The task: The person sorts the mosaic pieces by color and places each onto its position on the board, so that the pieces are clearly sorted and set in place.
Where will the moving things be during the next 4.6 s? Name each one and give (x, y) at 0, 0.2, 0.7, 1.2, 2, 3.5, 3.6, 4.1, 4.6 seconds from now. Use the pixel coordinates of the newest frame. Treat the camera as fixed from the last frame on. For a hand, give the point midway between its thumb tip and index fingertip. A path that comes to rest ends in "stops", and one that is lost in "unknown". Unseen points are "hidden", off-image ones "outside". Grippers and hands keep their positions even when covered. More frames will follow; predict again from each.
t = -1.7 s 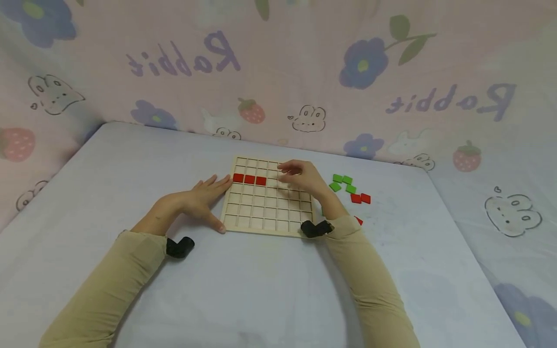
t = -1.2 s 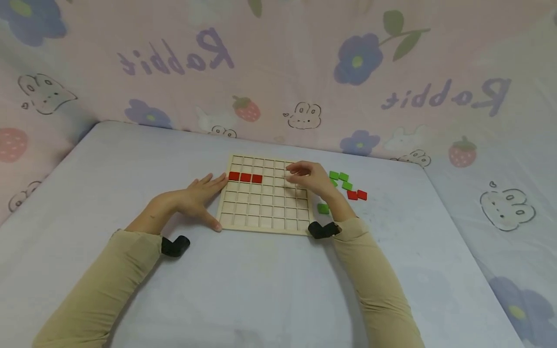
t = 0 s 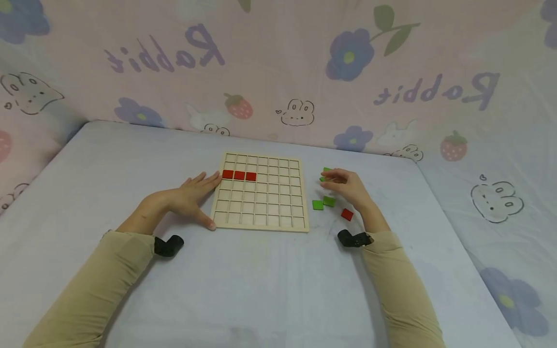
red square mosaic tile: (346, 191) (346, 191) (346, 191) (346, 191) (344, 191) (317, 179) (315, 178) (304, 176) (292, 174)
right hand: (325, 179) (331, 180) (343, 183) (348, 187) (348, 192) (320, 180) (317, 179) (305, 177) (295, 174)

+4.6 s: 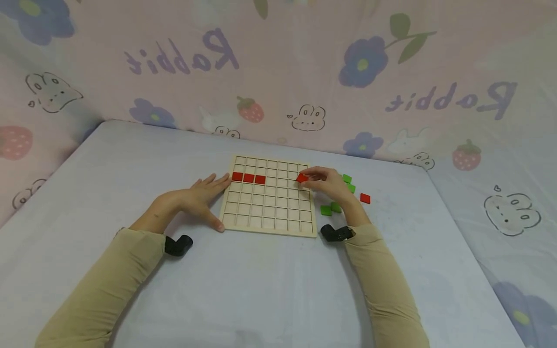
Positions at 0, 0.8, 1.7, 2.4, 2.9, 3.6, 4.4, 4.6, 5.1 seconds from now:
red square mosaic tile: (302, 178) (286, 176) (273, 179) stops
right hand: (304, 179) (287, 177) (274, 180) (272, 182) (279, 182) (297, 185) (318, 187) (324, 188) (335, 193)

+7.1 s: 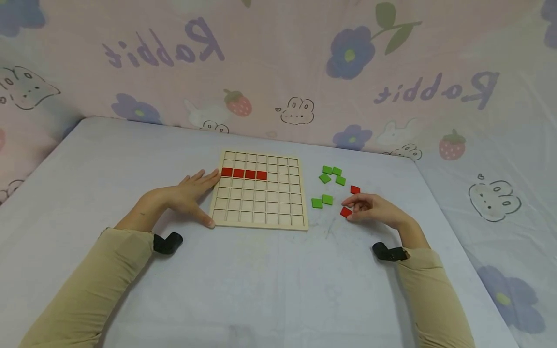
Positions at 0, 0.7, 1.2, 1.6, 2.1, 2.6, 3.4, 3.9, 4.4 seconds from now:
red square mosaic tile: (346, 212) (347, 210) (345, 206) (341, 199) (335, 192) (324, 186) (301, 175) (293, 175) (283, 174)
right hand: (350, 213) (350, 213) (349, 210) (345, 201) (338, 194) (326, 188) (303, 177) (293, 175) (284, 174)

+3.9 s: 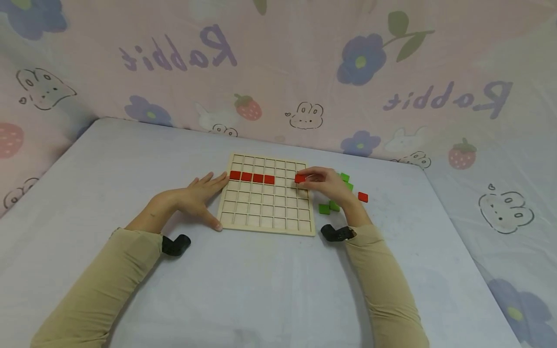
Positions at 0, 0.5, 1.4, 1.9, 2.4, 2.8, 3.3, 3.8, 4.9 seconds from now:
red square mosaic tile: (300, 179) (290, 178) (281, 180) stops
right hand: (301, 180) (291, 178) (283, 181) (283, 180) (294, 177) (303, 177) (313, 178) (323, 179) (344, 183)

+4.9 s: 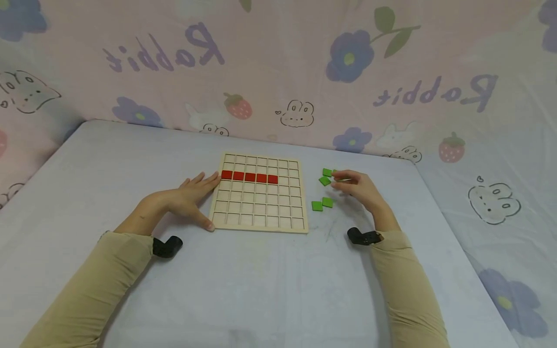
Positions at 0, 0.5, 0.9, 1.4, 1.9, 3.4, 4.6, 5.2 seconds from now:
red square mosaic tile: (355, 192) (355, 192) (355, 192) (355, 192) (355, 192) (341, 186) (322, 181) (311, 178)
right hand: (336, 180) (344, 182) (350, 184) (355, 188) (358, 192) (345, 187) (325, 181) (314, 179)

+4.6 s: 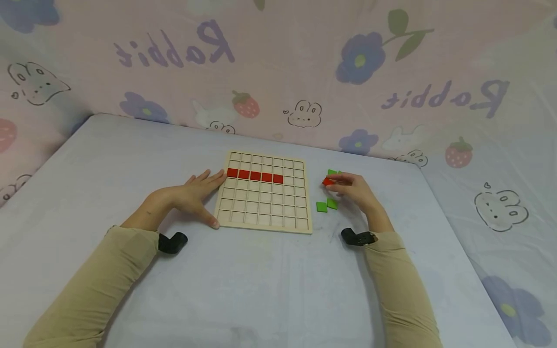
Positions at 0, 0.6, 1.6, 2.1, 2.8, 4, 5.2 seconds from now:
red square mosaic tile: (328, 182) (317, 179) (300, 177) (293, 177) (290, 179) stops
right hand: (331, 182) (319, 180) (300, 178) (295, 177) (291, 180) (307, 181) (322, 200)

